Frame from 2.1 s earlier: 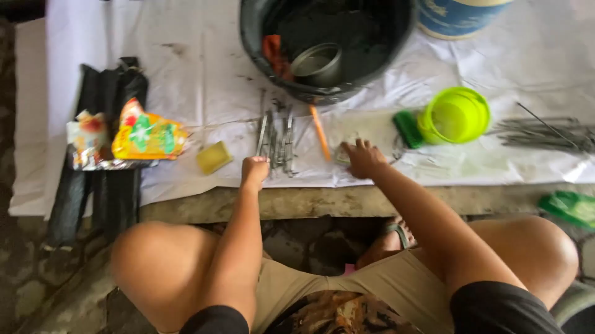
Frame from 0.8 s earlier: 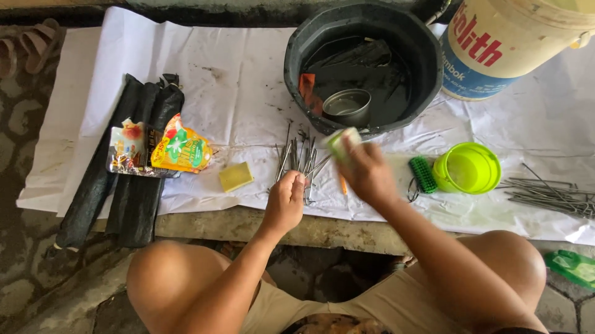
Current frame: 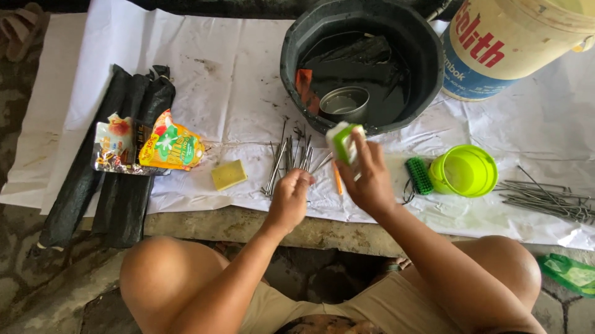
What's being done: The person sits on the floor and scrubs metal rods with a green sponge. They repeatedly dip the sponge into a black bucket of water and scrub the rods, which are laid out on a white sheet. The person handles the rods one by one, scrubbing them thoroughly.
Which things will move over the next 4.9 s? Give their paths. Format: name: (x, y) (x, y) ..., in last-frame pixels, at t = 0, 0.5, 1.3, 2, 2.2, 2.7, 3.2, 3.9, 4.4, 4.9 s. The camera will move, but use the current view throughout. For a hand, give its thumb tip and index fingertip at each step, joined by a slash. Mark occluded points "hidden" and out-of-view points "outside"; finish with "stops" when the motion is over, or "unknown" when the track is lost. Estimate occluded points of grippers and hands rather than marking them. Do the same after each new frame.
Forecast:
green and white scrub brush: (345, 143) (348, 138) (358, 143) (357, 138) (322, 175) (364, 145) (322, 174) (318, 160) (316, 172) (319, 162)
hooked metal rod: (321, 165) (319, 162) (322, 167) (322, 164) (331, 154) (321, 171) (283, 164) (308, 177) (310, 164) (302, 166)
left hand: (306, 175)/(316, 185) (307, 174)/(316, 183) (315, 183)/(316, 187) (304, 187)/(306, 187) (306, 184)/(308, 185) (301, 175)/(300, 174) (298, 170)/(299, 164) (312, 182)/(323, 186) (306, 185)/(312, 187) (308, 184)/(313, 187)
right hand: (336, 162)/(353, 134) (337, 156)/(353, 128) (357, 154)/(369, 124) (349, 157)/(357, 125) (321, 195)/(320, 160) (368, 147)/(367, 119) (327, 173)/(321, 150) (324, 178)/(321, 159) (319, 190)/(312, 167) (319, 185)/(317, 162)

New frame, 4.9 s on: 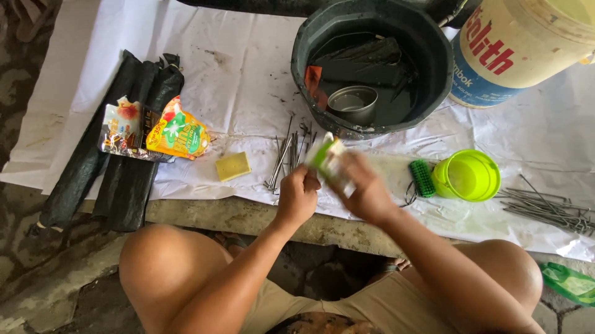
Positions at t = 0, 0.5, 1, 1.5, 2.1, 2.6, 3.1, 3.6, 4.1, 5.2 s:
green and white scrub brush: (327, 156) (325, 150) (336, 147) (330, 157) (363, 134) (368, 127) (332, 158) (334, 155) (341, 147) (317, 158)
hooked metal rod: (310, 160) (311, 164) (320, 165) (309, 156) (318, 156) (322, 160) (309, 149) (309, 154) (310, 153) (319, 152)
left hand: (314, 177)/(319, 181) (310, 174)/(318, 174) (313, 176)/(322, 179) (302, 168)/(305, 165) (306, 171)/(316, 171) (311, 174)/(321, 177) (301, 164)/(310, 163) (302, 168)/(309, 170) (304, 168)/(309, 169) (315, 171)/(317, 168)
right hand: (325, 179)/(325, 156) (332, 170)/(325, 148) (335, 161)/(339, 135) (332, 178)/(334, 146) (370, 152)/(361, 128) (369, 147)/(371, 117) (332, 178)/(339, 146) (334, 171)/(332, 147) (341, 163)/(335, 142) (321, 177)/(320, 154)

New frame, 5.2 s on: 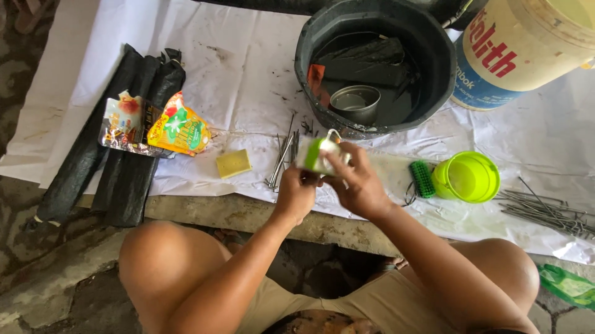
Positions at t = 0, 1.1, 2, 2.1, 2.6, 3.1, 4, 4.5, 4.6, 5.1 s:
green and white scrub brush: (321, 157) (348, 145) (358, 136) (359, 131) (375, 122) (362, 129) (355, 133) (359, 135) (328, 156) (340, 157)
hooked metal rod: (323, 150) (318, 142) (322, 153) (320, 153) (325, 156) (326, 162) (311, 153) (311, 157) (315, 152) (298, 144)
left hand: (319, 170)/(321, 167) (309, 167)/(314, 154) (309, 174)/(318, 173) (308, 173)/(317, 172) (310, 174)/(322, 179) (315, 176)/(324, 179) (312, 168)/(320, 171) (310, 167)/(315, 167) (315, 170)/(317, 171) (310, 163)/(308, 157)
right hand: (324, 176)/(324, 153) (346, 160)/(347, 139) (358, 152)/(357, 133) (358, 149)/(362, 127) (379, 138)/(371, 125) (365, 148)/(377, 119) (357, 154)/(369, 124) (354, 154)/(372, 123) (329, 180)/(336, 156) (339, 178)/(349, 142)

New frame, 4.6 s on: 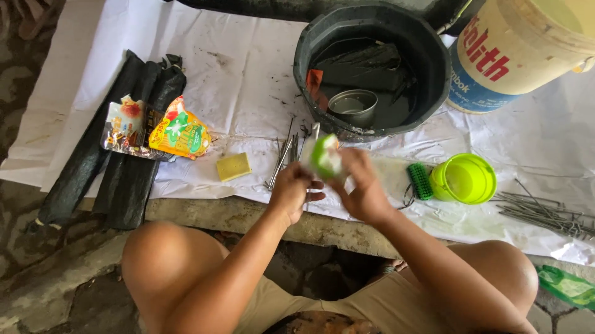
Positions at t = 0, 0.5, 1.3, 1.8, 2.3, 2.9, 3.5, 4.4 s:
green and white scrub brush: (324, 156) (335, 156) (351, 149) (335, 158) (359, 180) (370, 193) stops
hooked metal rod: (311, 153) (294, 146) (284, 151) (279, 151) (282, 152) (288, 140) (297, 137) (323, 142)
metal mug: (352, 107) (352, 107) (352, 107) (352, 107) (352, 107) (346, 100) (356, 92) (346, 92)
left hand: (311, 170)/(314, 172) (306, 164)/(305, 158) (296, 153)/(295, 155) (292, 153)/(294, 156) (287, 152)/(290, 154) (295, 146)/(293, 149) (304, 142)/(309, 145) (329, 145)/(331, 140)
right hand: (326, 180)/(332, 156) (335, 178)/(344, 142) (354, 167)/(351, 142) (338, 175)/(332, 154) (360, 187)/(355, 172) (364, 110)/(378, 109) (380, 97)/(386, 87) (373, 114)/(376, 106)

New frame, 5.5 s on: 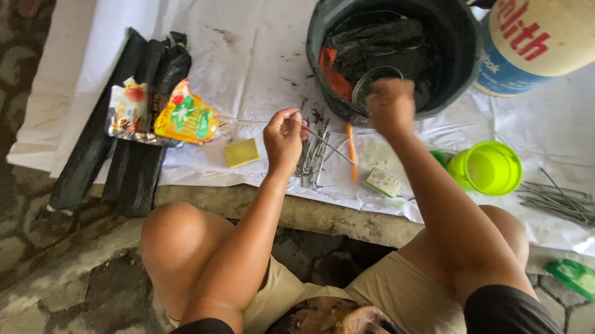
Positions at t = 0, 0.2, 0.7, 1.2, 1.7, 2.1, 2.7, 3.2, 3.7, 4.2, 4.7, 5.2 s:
green and white scrub brush: (384, 182) (384, 182) (384, 182) (384, 182) (384, 182) (384, 182) (362, 164) (335, 135) (339, 139) (368, 115) (343, 148) (357, 129)
hooked metal rod: (322, 140) (335, 146) (495, 157) (521, 205) hidden hidden hidden hidden hidden hidden hidden hidden
hooked metal rod: hidden hidden hidden (288, 142) (289, 140) (292, 141) (294, 147) (337, 130) (345, 134) (339, 140) (337, 142) (335, 144)
metal mug: (376, 88) (388, 88) stops
left hand: (297, 115)/(298, 111) (310, 115)/(310, 112) (333, 145)/(331, 142) (305, 176)/(295, 165) (300, 170)/(295, 164) (299, 172)/(291, 165) (286, 168)/(287, 168) (310, 144)/(309, 152) (320, 156)/(324, 159) (323, 155)/(330, 158) stops
right hand: (375, 95)/(375, 87) (346, 158)/(346, 154) (491, 175)/(488, 172) (498, 210)/(487, 210) (473, 203)/(478, 208) (401, 193)/(405, 194) (357, 174)/(362, 148) (332, 156)/(336, 122) (335, 161)/(339, 132) (361, 140)/(367, 115) (340, 163)/(348, 135) (353, 150)/(365, 121)

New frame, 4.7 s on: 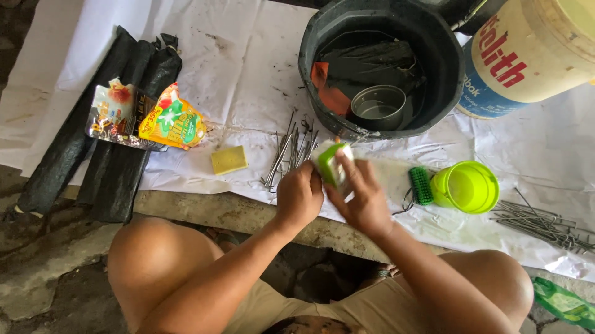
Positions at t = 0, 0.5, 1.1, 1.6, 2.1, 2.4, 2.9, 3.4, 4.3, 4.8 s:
green and white scrub brush: (334, 163) (348, 145) (358, 140) (375, 131) (358, 134) (359, 136) (333, 164) (345, 153) (342, 163) (346, 157)
hooked metal rod: (329, 157) (327, 159) (328, 158) (331, 158) (330, 159) (329, 161) (340, 154) (333, 146) (321, 133) (309, 157)
left hand: (318, 171)/(323, 173) (315, 171)/(320, 173) (318, 170)/(328, 174) (318, 174)/(327, 176) (316, 176)/(328, 176) (314, 171)/(322, 175) (320, 173)/(322, 176) (315, 166)/(319, 170) (301, 150)/(307, 152) (312, 152)/(314, 150)
right hand: (330, 177)/(339, 150) (344, 164)/(356, 137) (344, 167)/(360, 137) (359, 154)/(389, 122) (354, 156)/(363, 126) (352, 158)/(361, 129) (331, 181)/(337, 150) (339, 172)/(354, 143) (337, 173)/(355, 143) (351, 173)/(355, 143)

